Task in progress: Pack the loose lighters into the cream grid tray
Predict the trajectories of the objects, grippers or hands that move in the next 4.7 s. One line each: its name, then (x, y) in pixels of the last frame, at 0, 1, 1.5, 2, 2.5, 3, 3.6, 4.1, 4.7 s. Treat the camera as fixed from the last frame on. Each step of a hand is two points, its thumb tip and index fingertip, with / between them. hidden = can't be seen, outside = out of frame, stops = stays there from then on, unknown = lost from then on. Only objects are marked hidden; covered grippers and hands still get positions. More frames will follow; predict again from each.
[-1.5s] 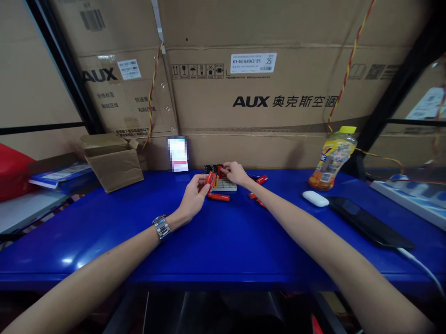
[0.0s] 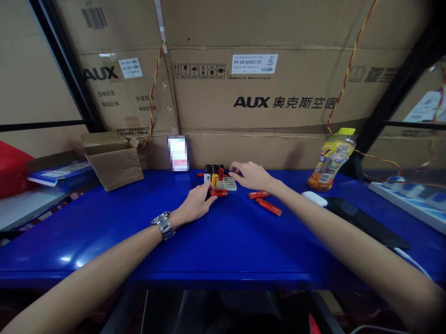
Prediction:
orange lighter: (219, 193) (212, 184) (211, 187) (209, 191) (210, 190) (208, 188) (209, 188) (211, 186) (223, 178)
orange lighter: (259, 195) (242, 175) (249, 182) (249, 186) (247, 188) (227, 172) (221, 174) hidden hidden
left hand: (217, 196)/(216, 192) (217, 182)/(220, 181) (219, 181)/(213, 199) (221, 192)/(211, 198) (224, 190)/(211, 196) (222, 189)/(212, 193) (218, 194)/(213, 194) (216, 193)/(214, 187) (215, 194)/(213, 186)
right hand: (232, 175)/(231, 173) (246, 173)/(246, 171) (246, 168)/(244, 181) (248, 177)/(248, 191) (245, 173)/(240, 187) (226, 168)/(223, 170) (223, 173)/(221, 169) (216, 176)/(217, 177) (221, 172)/(223, 170)

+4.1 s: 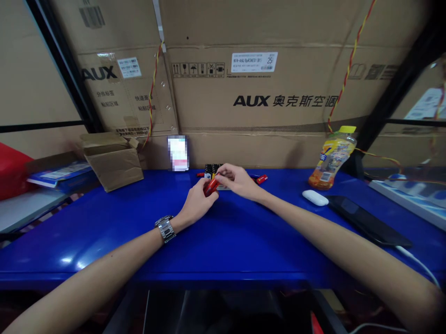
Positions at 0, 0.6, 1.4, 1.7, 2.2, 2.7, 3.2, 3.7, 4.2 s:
orange lighter: (212, 186) (223, 177) (221, 177) (221, 177) (221, 177) (221, 177) (221, 177) hidden hidden
orange lighter: (268, 205) (268, 205) (268, 205) (268, 207) (217, 194) (210, 194) (212, 193) (223, 181) (221, 179)
left hand: (217, 192)/(215, 186) (216, 194)/(213, 186) (217, 194)/(217, 190) (220, 194)/(220, 194) (224, 198)/(223, 196) (221, 190)/(213, 204) (222, 199)/(216, 197) (218, 198)/(212, 180) (215, 196)/(213, 186)
right hand: (217, 176)/(218, 176) (222, 172)/(224, 170) (246, 193)/(253, 191) (263, 205)/(267, 205) (220, 191)/(223, 196) (230, 190)/(233, 197) (228, 193)/(230, 199) (228, 173)/(230, 175) (224, 175)/(221, 169)

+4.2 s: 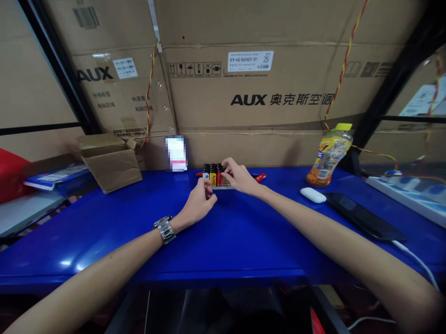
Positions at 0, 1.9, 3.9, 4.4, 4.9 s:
right hand: (222, 174)/(220, 169) (249, 191)/(241, 183) unknown

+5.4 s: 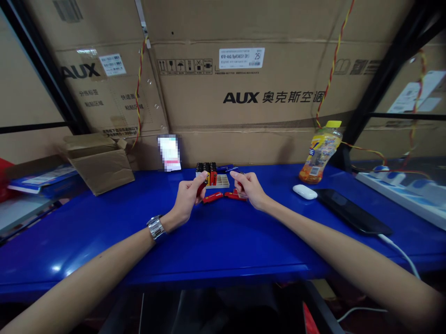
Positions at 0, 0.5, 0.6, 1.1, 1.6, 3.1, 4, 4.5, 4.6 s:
red lighter: (238, 185) (242, 179) (242, 179) (240, 174) (219, 166) hidden hidden hidden hidden
red lighter: (201, 187) (201, 191) (201, 191) (202, 187) (200, 186) (219, 169) (219, 170) hidden hidden
red lighter: hidden hidden hidden (242, 193) (242, 193) (242, 193) (240, 192) (239, 176) (239, 176)
left hand: (206, 171)/(201, 199) (201, 178)/(198, 195) (201, 179)/(199, 195) (200, 172)/(205, 196) (199, 172)/(207, 192) (216, 200)/(209, 198) (215, 187)/(212, 184) (213, 177)/(213, 186) (212, 177)/(214, 186)
right hand: (230, 171)/(241, 188) (231, 180)/(239, 187) (231, 181)/(239, 188) (240, 160)/(232, 175) (220, 163)/(220, 164) (223, 167)/(225, 171) (237, 192)/(244, 194) (238, 176)/(243, 177) (238, 175)/(243, 177)

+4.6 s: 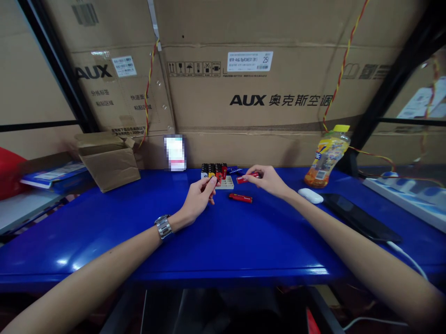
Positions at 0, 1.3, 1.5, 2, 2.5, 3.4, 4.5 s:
red lighter: (212, 195) (210, 192) (205, 192) (204, 192) (210, 191) (216, 183) (226, 174)
red lighter: (246, 177) (258, 176) (258, 177) (256, 177) (238, 176) (224, 173) hidden
left hand: (219, 178)/(219, 187) (217, 177)/(213, 196) (209, 179)/(211, 192) (207, 181)/(209, 186) (210, 177)/(215, 187) (215, 189)/(216, 180) (216, 191)/(212, 184)
right hand: (243, 177)/(248, 179) (256, 162)/(255, 179) (260, 162)/(256, 178) (258, 163)/(253, 177) (236, 170)/(236, 173) (227, 167)/(227, 161) (228, 170)/(228, 166)

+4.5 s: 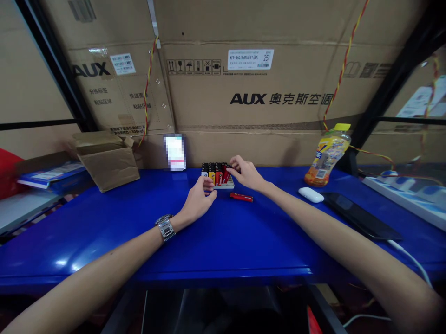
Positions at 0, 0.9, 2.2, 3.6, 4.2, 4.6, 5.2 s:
red lighter: (242, 197) (237, 195) (209, 189) (226, 175) stops
left hand: (216, 190)/(213, 183) (219, 192)/(218, 192) (219, 189)/(212, 195) (218, 195)/(213, 183) (218, 193)/(215, 184) stops
right hand: (228, 170)/(229, 165) (234, 200)/(237, 199) (227, 189)/(230, 194) (229, 174)/(229, 175) (239, 166)/(239, 168) (227, 170)/(224, 165) (241, 176)/(235, 173)

